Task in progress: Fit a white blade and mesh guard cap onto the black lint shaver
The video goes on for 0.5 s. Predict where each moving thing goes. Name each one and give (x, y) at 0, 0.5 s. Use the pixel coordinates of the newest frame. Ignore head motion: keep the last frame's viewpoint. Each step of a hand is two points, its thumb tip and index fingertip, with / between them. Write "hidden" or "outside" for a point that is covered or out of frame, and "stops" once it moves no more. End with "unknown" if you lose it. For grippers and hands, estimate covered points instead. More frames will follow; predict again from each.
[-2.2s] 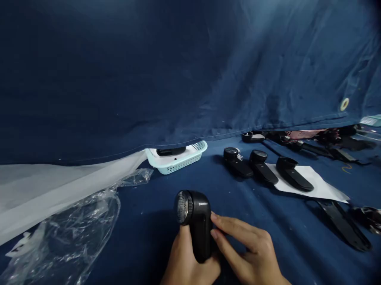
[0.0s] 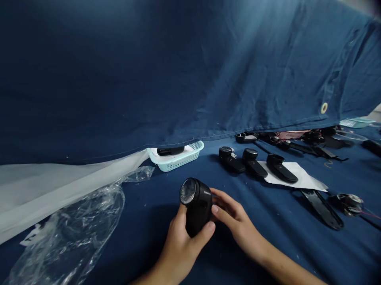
left hand: (212, 222)/(203, 198) (212, 224)/(190, 192)
right hand: (212, 205)/(206, 191) (214, 204)/(203, 198)

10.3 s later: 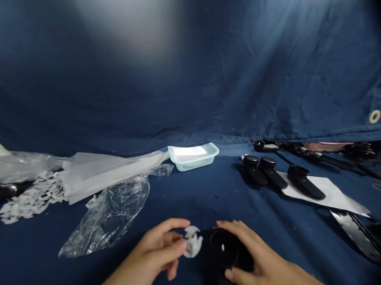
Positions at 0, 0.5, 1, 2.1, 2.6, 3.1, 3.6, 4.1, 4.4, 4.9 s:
black lint shaver body: (228, 257) (227, 260) (231, 263) (226, 267) (229, 270) (230, 273) (230, 273) (232, 272) (236, 270) (234, 259)
white plastic blade: (192, 241) (224, 237) (231, 239) (222, 239) (223, 236) (226, 240) (224, 237) (229, 242) (227, 240) (227, 237)
left hand: (182, 238)/(185, 225) (217, 226)/(217, 218) (211, 246)/(231, 248) (219, 223)/(216, 226) (220, 219)/(218, 221) (219, 222)/(217, 221) (219, 219)/(216, 219) (219, 239)/(226, 236) (225, 264)/(231, 250) (222, 255)/(229, 241)
right hand: (232, 280)/(217, 228) (233, 277)/(218, 222) (232, 279)/(224, 213) (230, 273)/(221, 236) (231, 271)/(223, 230) (230, 274)/(223, 233) (230, 272)/(223, 231) (230, 276)/(222, 235) (231, 273)/(223, 235) (231, 268)/(225, 234)

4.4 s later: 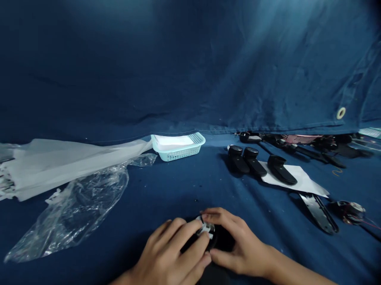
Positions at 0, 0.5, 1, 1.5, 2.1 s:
left hand: (202, 253)/(210, 238) (200, 244)/(208, 229) (205, 245)/(206, 231) (202, 246)/(205, 230) (203, 246)/(201, 227)
right hand: (209, 259)/(203, 224) (209, 255)/(205, 223) (213, 253)/(207, 223) (212, 249)/(207, 229) (210, 248)/(205, 235)

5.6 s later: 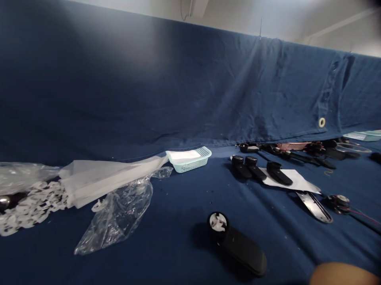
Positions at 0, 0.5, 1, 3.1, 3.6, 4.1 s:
black lint shaver body: (236, 245) (236, 245) (236, 245) hidden hidden (207, 238)
white plastic blade: (218, 222) (218, 222) (217, 222) hidden hidden (205, 217)
black-rimmed mesh guard cap: hidden hidden hidden hidden outside (75, 277)

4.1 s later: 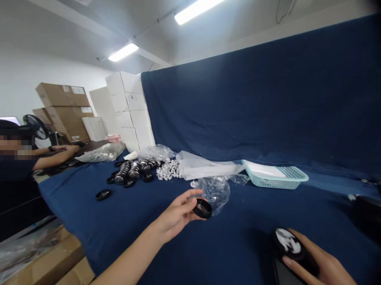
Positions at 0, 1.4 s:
black-rimmed mesh guard cap: (202, 208) (210, 206)
left hand: (198, 198)/(201, 193) (220, 220)/(217, 198)

